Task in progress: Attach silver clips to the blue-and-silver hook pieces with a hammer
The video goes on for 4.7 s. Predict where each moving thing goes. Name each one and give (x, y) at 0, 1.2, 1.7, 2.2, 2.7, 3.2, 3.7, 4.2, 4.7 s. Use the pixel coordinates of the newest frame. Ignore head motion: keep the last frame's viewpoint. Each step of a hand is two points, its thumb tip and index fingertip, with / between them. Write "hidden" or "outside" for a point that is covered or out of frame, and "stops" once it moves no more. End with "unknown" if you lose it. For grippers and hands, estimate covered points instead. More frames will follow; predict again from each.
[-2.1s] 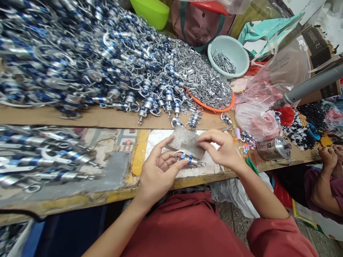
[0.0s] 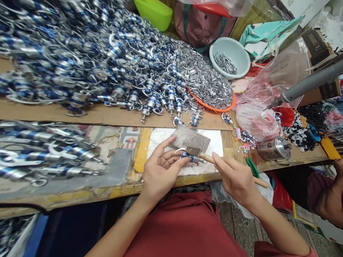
wooden-handled hammer: (221, 164) (194, 134) (197, 136) (225, 165) (235, 159) (237, 159) stops
left hand: (191, 156)/(175, 136) (192, 158)/(173, 154) (190, 158)/(174, 153) (190, 159)/(173, 153) (189, 155)/(186, 154) (190, 155)/(191, 153) (191, 157)/(192, 142) (192, 158)/(197, 154) (192, 159)/(194, 160)
right hand: (223, 168)/(210, 154) (188, 151)/(188, 138) (197, 145)/(194, 135) (223, 165)/(209, 153) (231, 153)/(229, 146) (204, 114)/(199, 114) (208, 149)/(197, 155) (207, 155)/(196, 162) (204, 169)/(195, 169)

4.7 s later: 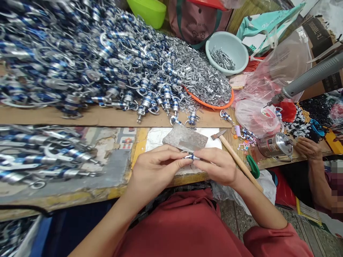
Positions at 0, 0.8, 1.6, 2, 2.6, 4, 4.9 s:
left hand: (189, 158)/(190, 159) (194, 167)/(186, 147) (192, 158)/(179, 136) (191, 160)/(180, 136) (192, 159)/(181, 136) (189, 158)/(186, 157) (189, 161)/(188, 158)
right hand: (201, 168)/(192, 169) (195, 164)/(192, 162) (201, 134)/(198, 135) (196, 152)/(187, 155) (227, 147)/(226, 140) (207, 116)/(202, 117) (197, 165)/(189, 158)

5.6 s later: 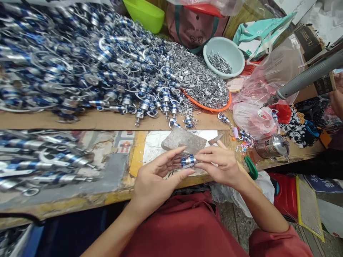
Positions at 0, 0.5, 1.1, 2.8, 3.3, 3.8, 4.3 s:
blue-and-silver hook piece: (174, 124) (174, 124) (174, 124) (174, 124) (174, 124) (170, 123) (177, 142)
blue-and-silver hook piece: (188, 122) (188, 122) (188, 122) (188, 122) (188, 123) (191, 118) (189, 114)
left hand: (193, 169)/(184, 148) (192, 164)/(177, 142) (191, 162)/(177, 140) unknown
right hand: (198, 165)/(193, 162) (198, 119)/(194, 119) (189, 156)/(186, 157) (226, 150)/(224, 141) (191, 116)/(188, 115) (198, 121)/(194, 122) (192, 132)/(188, 131)

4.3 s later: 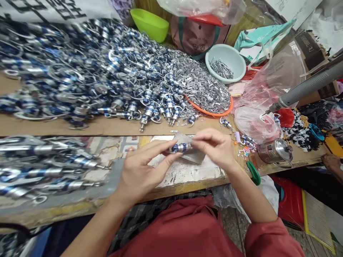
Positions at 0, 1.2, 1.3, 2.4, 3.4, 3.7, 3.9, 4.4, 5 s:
wooden-handled hammer: hidden (238, 168) (238, 168) (238, 168) (238, 168) (238, 168) (238, 168) (235, 163) (223, 167)
blue-and-silver hook piece: (180, 148) (187, 167) (187, 168) (190, 165) stops
left hand: (179, 154)/(182, 143) (185, 163)/(185, 164) (185, 164)/(185, 165) (192, 165)/(177, 146) (191, 165)/(178, 145) (192, 165)/(178, 145) (191, 166)/(177, 145) stops
right hand: (194, 137)/(191, 137) (195, 180)/(187, 178) (196, 180)/(187, 178) (206, 127)/(201, 126) (191, 161)/(190, 162) (187, 156)/(185, 158) (184, 158)/(183, 160) (224, 155)/(227, 148) (220, 171)/(204, 158)

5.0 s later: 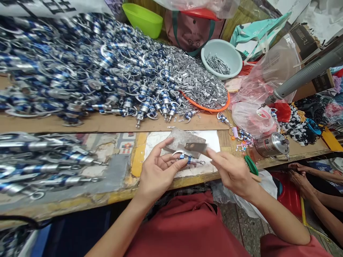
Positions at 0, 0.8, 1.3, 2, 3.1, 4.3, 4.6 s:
wooden-handled hammer: (220, 160) (225, 157) (229, 155) stops
left hand: (189, 159)/(172, 139) (187, 159)/(189, 158) (187, 158)/(186, 145) (186, 161)/(186, 163) (186, 159)/(174, 141) stops
right hand: (217, 165)/(201, 152) (200, 118)/(196, 119) (186, 154)/(184, 159) (200, 168)/(188, 168) (207, 100)/(205, 99) (190, 153)/(185, 154) (196, 151)/(186, 152)

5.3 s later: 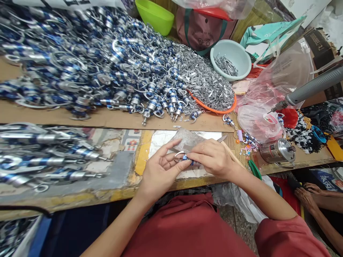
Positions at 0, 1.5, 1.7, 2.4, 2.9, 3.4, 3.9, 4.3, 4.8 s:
wooden-handled hammer: (236, 159) (227, 170) (236, 161) hidden hidden (240, 163) stops
blue-and-silver hook piece: (188, 159) (191, 159) (191, 160) (192, 161) (189, 158) (190, 163) (192, 166) (191, 160) (189, 159)
left hand: (192, 161)/(181, 140) (192, 160)/(173, 134) (192, 160)/(180, 139) (188, 159)/(187, 159) (187, 162)/(184, 145) (187, 162)/(190, 161) (188, 166)/(191, 164) (194, 165)/(181, 153) (193, 163)/(173, 155)
right hand: (194, 159)/(185, 159) (223, 170)/(208, 156) (229, 161)/(225, 147) (182, 117)/(185, 123) (191, 147)/(190, 148) (198, 173)/(192, 166) (203, 170)/(192, 169) (185, 128)/(184, 130) (181, 121)/(173, 118)

